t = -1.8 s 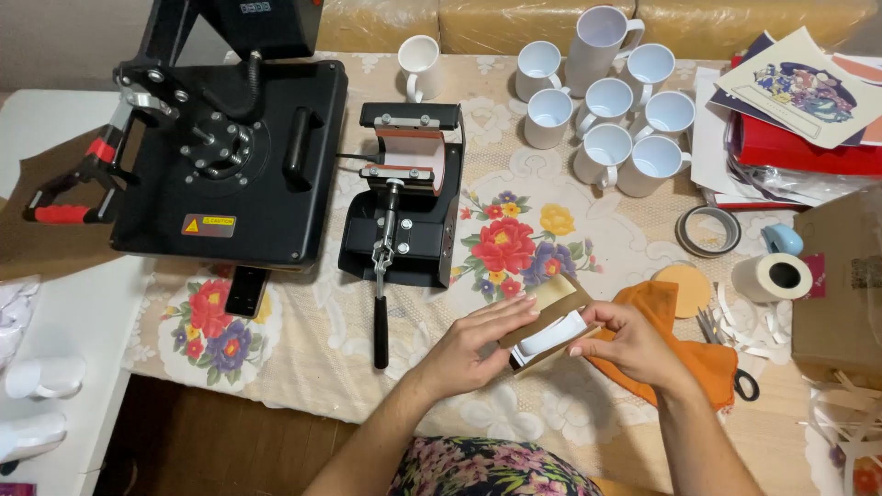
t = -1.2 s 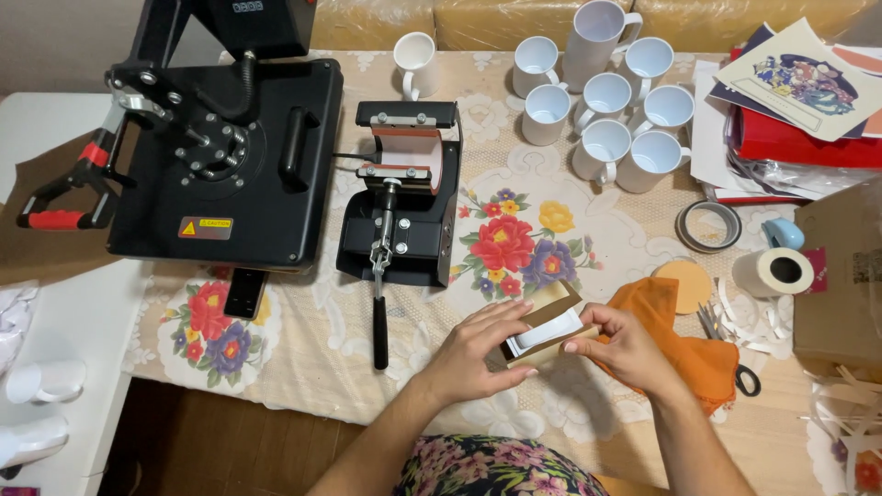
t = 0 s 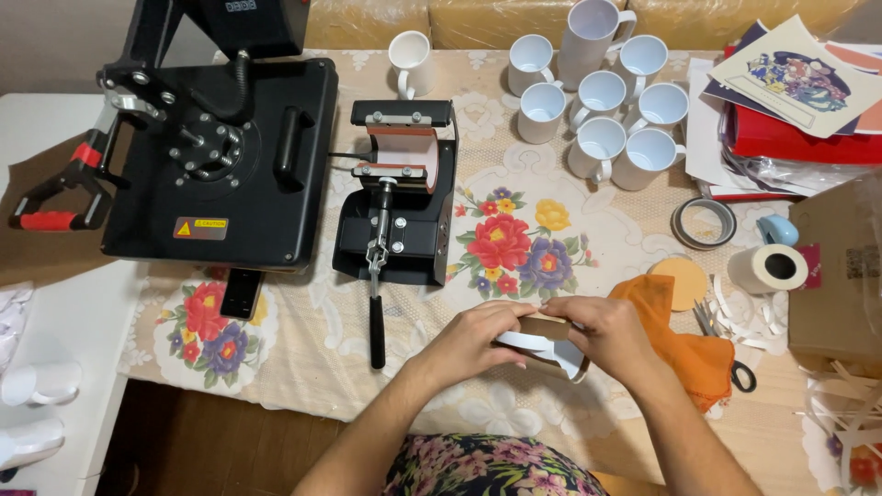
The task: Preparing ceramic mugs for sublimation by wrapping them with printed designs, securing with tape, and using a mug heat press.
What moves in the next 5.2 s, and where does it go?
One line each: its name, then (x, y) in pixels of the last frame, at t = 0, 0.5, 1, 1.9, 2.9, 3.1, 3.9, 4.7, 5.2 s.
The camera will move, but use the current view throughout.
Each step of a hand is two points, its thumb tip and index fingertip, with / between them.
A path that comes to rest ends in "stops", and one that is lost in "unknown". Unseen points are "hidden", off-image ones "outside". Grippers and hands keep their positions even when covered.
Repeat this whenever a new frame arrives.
white mug wrapped in tan protective sheet: (542, 343) (539, 348) (535, 316) (528, 297) (553, 296) (552, 295) (530, 286) (540, 277) (538, 269)
left hand: (528, 362)/(512, 337) (522, 364)/(512, 335) (516, 336)/(503, 320) (504, 289)/(486, 290) (522, 329)/(499, 300) (522, 328)/(495, 305) (524, 315)/(521, 323) (523, 281)/(490, 278) (517, 266)/(508, 273)
right hand: (557, 323)/(547, 312) (560, 327)/(540, 326) (569, 316)/(582, 291) (623, 285)/(625, 266) (538, 349)/(576, 275) (534, 347)/(568, 279) (566, 278)/(571, 279) (617, 282)/(624, 252) (568, 306)/(577, 256)

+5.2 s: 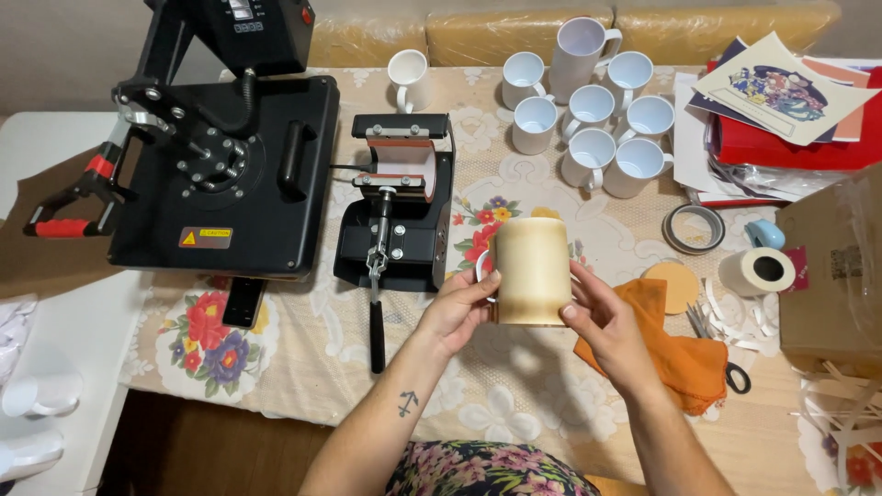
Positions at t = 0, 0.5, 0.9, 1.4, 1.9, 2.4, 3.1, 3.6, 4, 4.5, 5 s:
white mug wrapped in tan protective sheet: (532, 271) (520, 272) (519, 298) (540, 287) (535, 295) (520, 340) (516, 344) (516, 339) (469, 296) (485, 187) (469, 186)
left hand: (511, 268)/(503, 276) (508, 304)/(510, 301) (524, 311)/(524, 323) (530, 340)/(542, 294) (526, 342)/(498, 238) (530, 379)/(524, 282) (528, 383)/(510, 282) (520, 400)/(503, 280) (483, 346)/(446, 247) (407, 352)/(376, 323) (407, 332)/(400, 337)
right hand: (561, 306)/(570, 259) (531, 314)/(528, 304) (526, 332)/(527, 324) (548, 308)/(554, 320) (545, 331)/(576, 336) (555, 364)/(573, 356) (559, 363)/(571, 353) (561, 360)/(575, 343) (514, 323)/(524, 311) (493, 188)/(505, 173) (478, 173)/(482, 177)

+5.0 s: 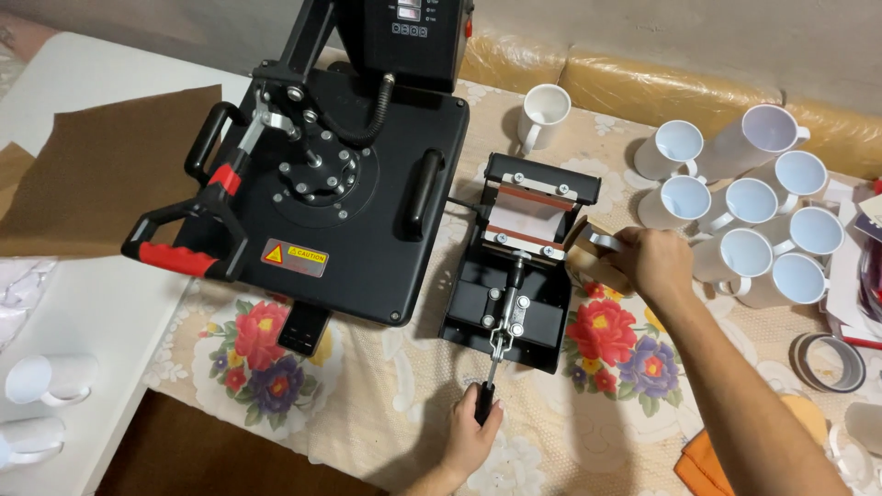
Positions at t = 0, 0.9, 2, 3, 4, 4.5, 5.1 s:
white mug wrapped in tan protective sheet: (601, 255) (557, 226) (521, 218) (523, 209) (523, 205) (523, 202) (543, 226)
black-handled mug press lever: (484, 402) (487, 397) (489, 402) (484, 423) (525, 258) (526, 249) (533, 235)
orange cloth: (706, 468) (706, 468) (706, 468) (706, 468) hidden hidden (737, 471)
left hand: (501, 404)/(491, 407) (498, 393)/(494, 398) (501, 416)/(482, 386) (523, 479)/(501, 383) (545, 263)/(537, 290) (544, 243)/(543, 267) (554, 228)/(548, 251)
right hand: (617, 245)/(618, 249) (559, 235)/(571, 223) (524, 225)/(542, 211) (528, 207)/(524, 210) (534, 200)/(544, 202) (535, 203)/(538, 197) (729, 421)/(744, 401)

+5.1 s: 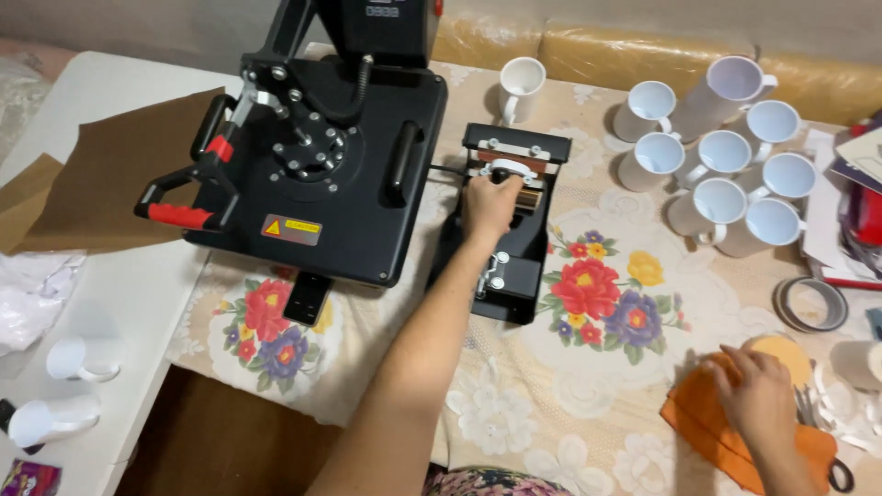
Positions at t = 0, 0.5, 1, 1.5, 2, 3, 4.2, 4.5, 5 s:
black-handled mug press lever: (495, 189) (476, 189) (473, 187) (475, 188) (482, 190) (484, 192) (482, 190) stops
orange cloth: (728, 420) (703, 414) (691, 396) (670, 390) (668, 391) (676, 396) (676, 396) (662, 391) (658, 384)
left hand: (516, 183)/(513, 205) (491, 182)/(495, 196) (488, 181)/(491, 196) (491, 180)/(493, 198) (492, 184)/(498, 204) (497, 184)/(497, 208) (492, 183)/(498, 203) (497, 185)/(503, 203) (491, 182)/(497, 199)
right hand: (708, 365)/(723, 346) (703, 402)/(706, 392) (641, 393)/(680, 347) (631, 347)/(648, 335) (635, 346)/(650, 335) (558, 321)/(562, 316) (625, 309)/(626, 304) (671, 320)/(681, 314) (721, 323)/(745, 330)

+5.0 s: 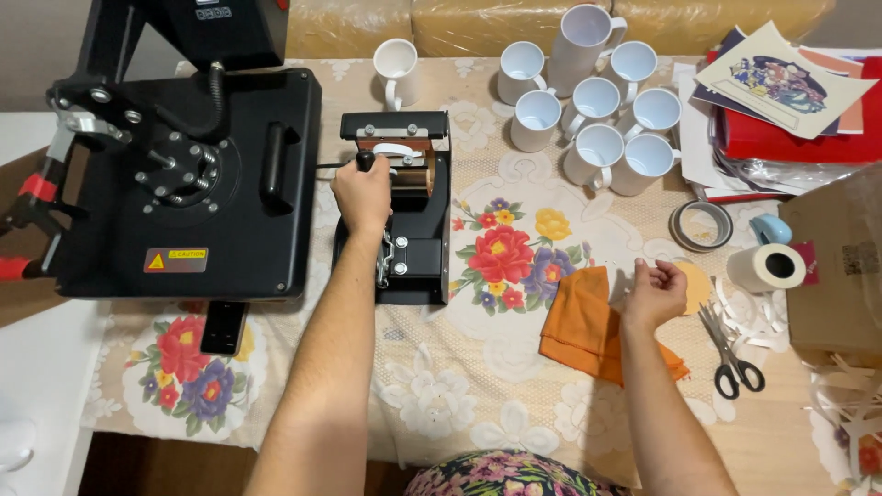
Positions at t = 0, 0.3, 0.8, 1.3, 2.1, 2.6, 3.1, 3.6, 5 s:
right hand: (639, 260)/(659, 262) (613, 269)/(618, 266) (558, 301)/(579, 290) stops

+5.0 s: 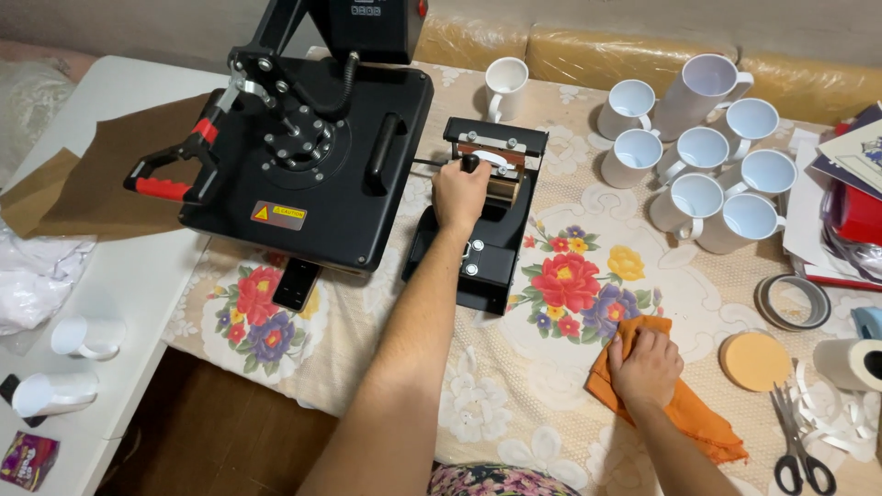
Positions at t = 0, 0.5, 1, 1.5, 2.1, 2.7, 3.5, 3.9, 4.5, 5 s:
orange cloth: (655, 389) (656, 387) (656, 387) (625, 327) (573, 342) (644, 386) (757, 364) outside (788, 360) (689, 322)
right hand: (616, 339)/(640, 335) (617, 338)/(639, 339) (619, 338)/(639, 337) (696, 326)/(723, 298) (601, 347)/(635, 310) (696, 397)/(663, 365) (738, 385)/(719, 326) (808, 453)/(811, 390) (760, 389)/(747, 365) (714, 354)/(722, 287)

